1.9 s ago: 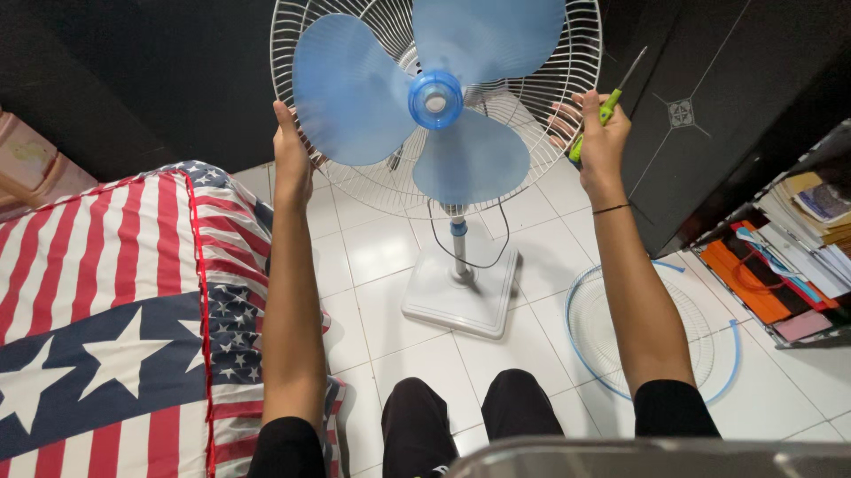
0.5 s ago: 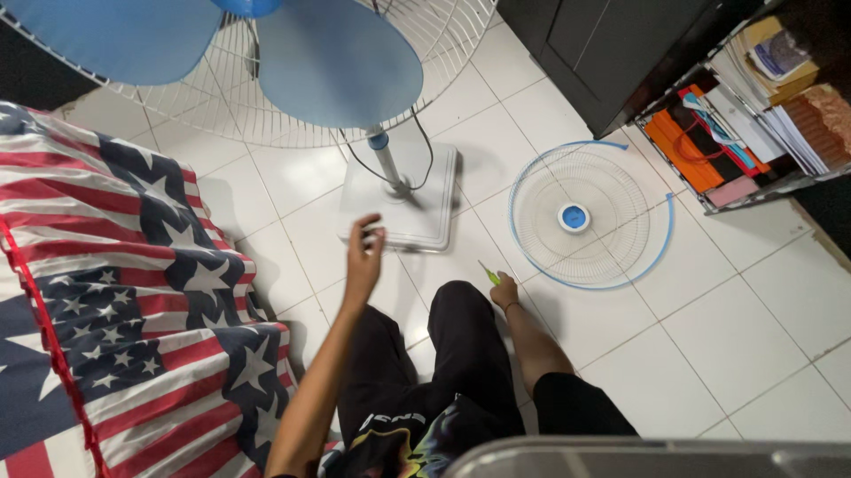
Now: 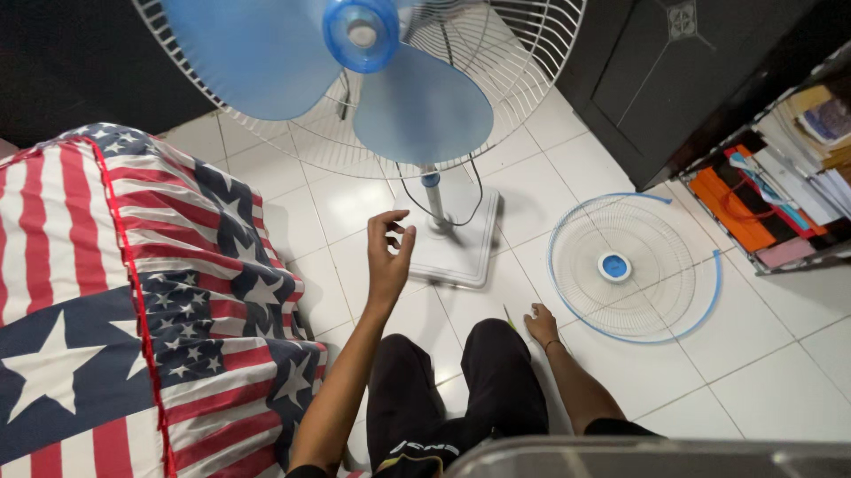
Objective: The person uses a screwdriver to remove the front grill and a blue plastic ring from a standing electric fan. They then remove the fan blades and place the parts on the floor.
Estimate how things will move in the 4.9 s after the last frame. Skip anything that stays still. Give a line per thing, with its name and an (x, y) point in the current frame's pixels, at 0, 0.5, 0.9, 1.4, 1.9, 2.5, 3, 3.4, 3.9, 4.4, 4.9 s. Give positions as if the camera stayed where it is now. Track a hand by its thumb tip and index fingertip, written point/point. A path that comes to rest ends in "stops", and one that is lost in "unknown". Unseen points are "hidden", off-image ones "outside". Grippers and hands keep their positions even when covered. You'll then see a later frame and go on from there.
small white blade-retaining knob: (362, 33) (362, 33) (362, 33) (354, 52) (364, 56) (364, 55) (364, 55) (363, 51) stops
left hand: (413, 230)/(406, 214) (358, 153)/(334, 136) (382, 96)/(316, 21) (380, 77)/(324, 23) (376, 78)/(329, 18) (376, 82)/(335, 17) (384, 82)/(335, 20) (364, 70)/(329, 17) (387, 90)/(336, 20) stops
right hand: (519, 311)/(531, 297) (468, 247)/(468, 235) (401, 164)/(407, 156) (346, 70)/(365, 48) (351, 60)/(373, 44) (358, 58)/(366, 42) (362, 64)/(371, 47) (346, 55)/(372, 56) (371, 54)/(369, 48) (361, 53)/(379, 53) (366, 54)/(354, 39)

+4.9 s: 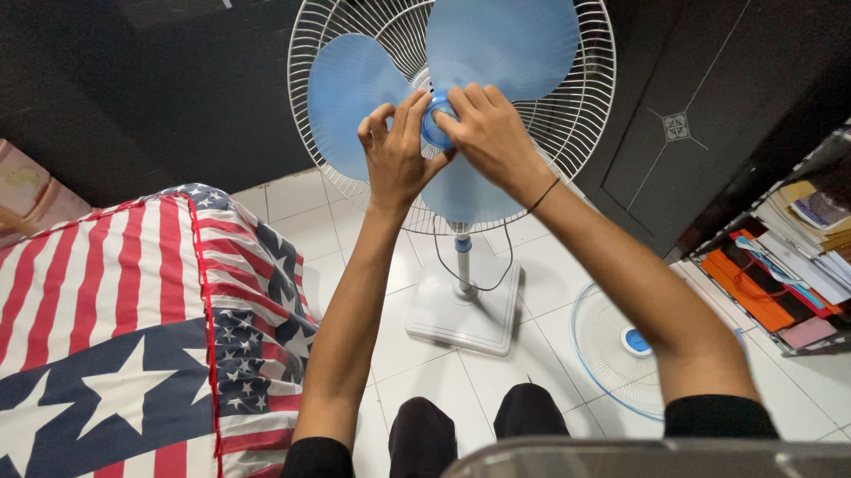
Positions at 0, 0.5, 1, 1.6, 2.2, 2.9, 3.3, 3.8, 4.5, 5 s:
left hand: (455, 149)/(426, 100) (449, 139)/(425, 97) (453, 148)/(428, 98) (449, 136)/(423, 101) (444, 140)/(418, 103) (450, 144)/(415, 105) (451, 148)/(416, 105) (453, 142)/(413, 104) (320, 175)/(333, 163) (337, 195)/(342, 181)
right hand: (449, 125)/(442, 114) (436, 129)/(456, 122) (451, 128)/(451, 116) (437, 131)/(456, 124) (432, 127)/(457, 126) (439, 131)/(452, 119) (438, 132)/(435, 113) (438, 132)/(452, 121) (591, 124)/(618, 85) (580, 87)/(601, 48)

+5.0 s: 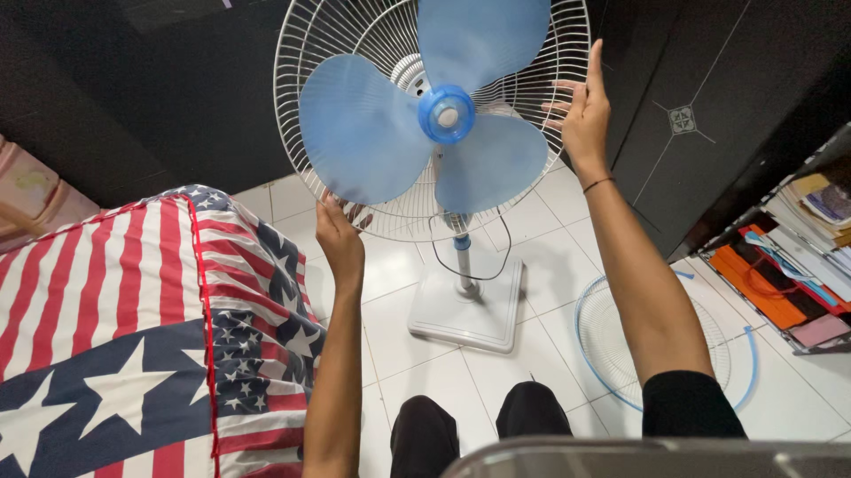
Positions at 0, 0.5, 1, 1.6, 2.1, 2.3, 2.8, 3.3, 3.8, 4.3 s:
left hand: (331, 199)/(337, 184) (321, 189)/(332, 176) (388, 164)/(362, 137) (436, 150)/(414, 100) stops
right hand: (578, 83)/(599, 42) (476, 132)/(484, 116) (430, 131)/(443, 107) (431, 119)/(459, 126) (448, 124)/(451, 107) (444, 123)/(456, 117) (443, 130)/(447, 111) (445, 131)/(451, 111) (435, 125)/(460, 121) (438, 123)/(458, 117)

